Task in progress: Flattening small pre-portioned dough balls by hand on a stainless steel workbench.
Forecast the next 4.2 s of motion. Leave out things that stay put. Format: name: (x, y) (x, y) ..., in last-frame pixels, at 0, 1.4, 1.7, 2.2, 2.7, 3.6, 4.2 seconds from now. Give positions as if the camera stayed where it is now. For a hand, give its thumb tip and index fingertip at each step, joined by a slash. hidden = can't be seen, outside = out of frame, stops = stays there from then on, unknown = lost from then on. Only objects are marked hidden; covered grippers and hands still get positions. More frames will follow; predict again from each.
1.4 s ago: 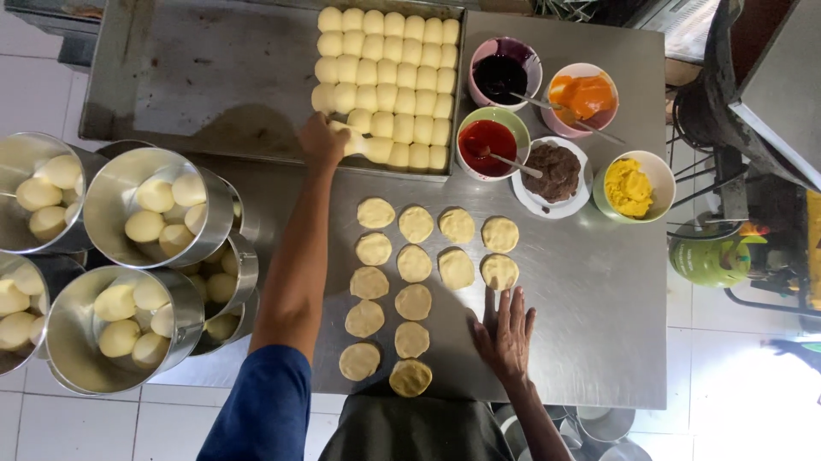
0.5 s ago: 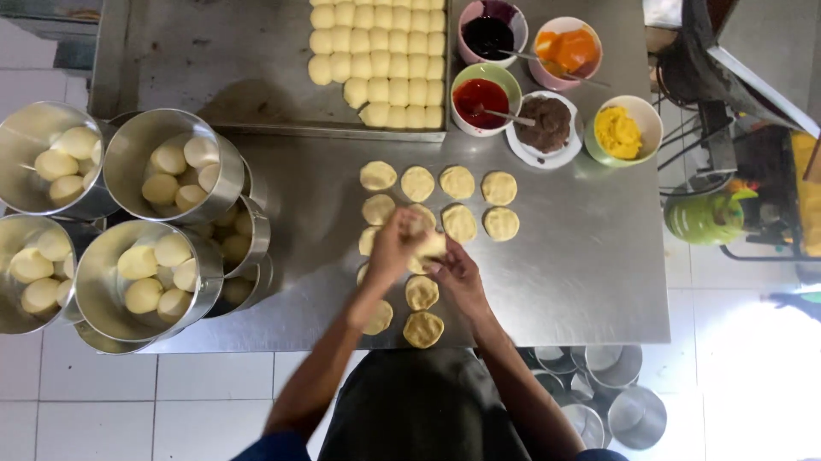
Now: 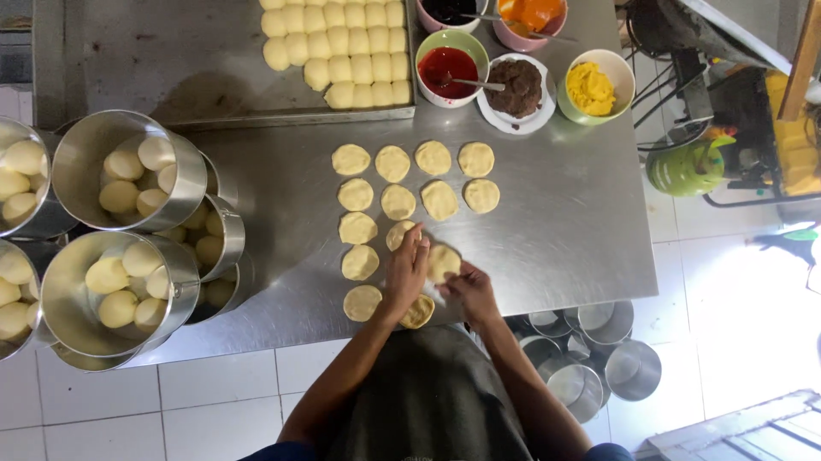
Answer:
pale yellow dough ball: (443, 262) (434, 241) (434, 241) (434, 241) (439, 240) stops
pale yellow dough ball: (317, 74) (313, 81) (309, 79) (284, 76) (294, 93) (471, 268) (495, 233)
left hand: (428, 244)/(425, 225) (315, 69)/(309, 78) (308, 73)/(295, 72) (270, 75)/(258, 77) (282, 83)/(270, 96) (446, 245)/(447, 230) (496, 249)/(496, 219)
right hand: (446, 273)/(446, 266) (454, 274)/(471, 233) (452, 274)/(471, 233) (446, 273)/(468, 231) (439, 258)/(450, 227) (475, 277)/(475, 268) (463, 281)/(485, 246)

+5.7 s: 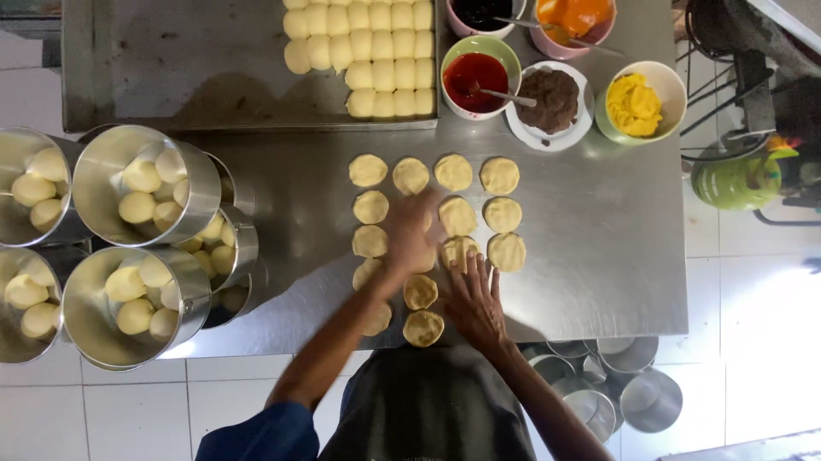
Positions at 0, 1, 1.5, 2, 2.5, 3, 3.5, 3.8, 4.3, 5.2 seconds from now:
pale yellow dough ball: (361, 102) (333, 103) (275, 94) (410, 244) (457, 314) (458, 285) (461, 293) stops
pale yellow dough ball: (384, 104) (384, 104) (384, 104) (384, 104) (384, 104) (384, 104) (384, 104) (378, 110) (375, 109) (315, 98)
left hand: (439, 224)/(432, 188) (329, 94)/(307, 90) (290, 94)/(263, 79) (405, 228)/(398, 193) (450, 285)/(449, 261) (483, 334)/(481, 285) (387, 159)/(379, 137) (382, 109)/(366, 118) (378, 103)/(364, 100) (304, 91)/(291, 78)
right hand: (443, 302)/(451, 264) (438, 289)/(448, 254) (434, 298)/(441, 259) (422, 266)/(434, 224) (461, 317)/(460, 313) (452, 337)/(461, 294) (462, 328)/(473, 288) (467, 318)/(481, 280) (466, 314)/(480, 275) (453, 324)/(462, 281)

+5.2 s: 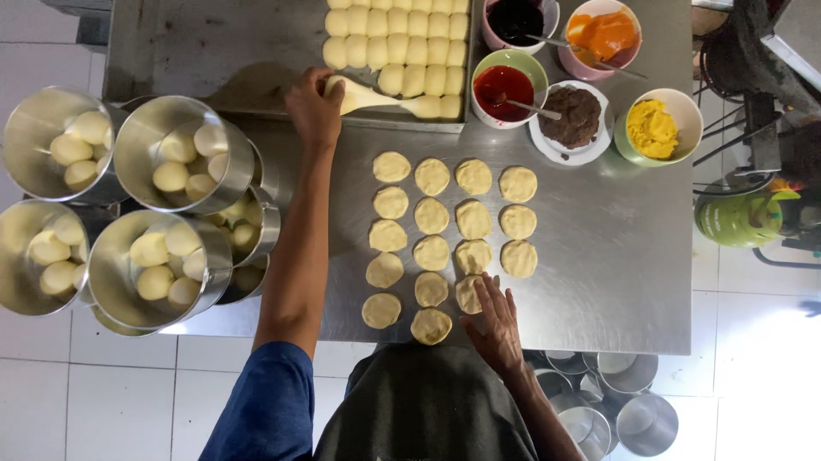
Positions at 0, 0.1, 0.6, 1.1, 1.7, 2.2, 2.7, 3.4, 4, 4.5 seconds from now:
pale yellow dough ball: (351, 95) (338, 97) (458, 286) (478, 331) (482, 321) (470, 330) (470, 330) (470, 330) (470, 330) hidden
pale yellow dough ball: (426, 106) (426, 106) (426, 106) (426, 106) (426, 106) (426, 106) (427, 111) (376, 102) (455, 252) (482, 315)
left hand: (342, 87)/(331, 74) (340, 90)/(329, 74) (462, 271)/(457, 265) (466, 311)/(470, 289) (475, 353)/(489, 319) (427, 126)/(412, 112) (434, 107)/(419, 113) (369, 96)/(353, 92) (450, 237)/(438, 231) (493, 306)/(486, 281)
right hand: (462, 324)/(475, 282) (461, 321)/(475, 281) (465, 309)/(470, 277) (482, 350)/(486, 339) (470, 370)/(484, 328) (487, 345)/(504, 311) (493, 326)/(512, 293) (479, 323)/(498, 289) (458, 279)/(479, 248) (473, 321)/(477, 309)

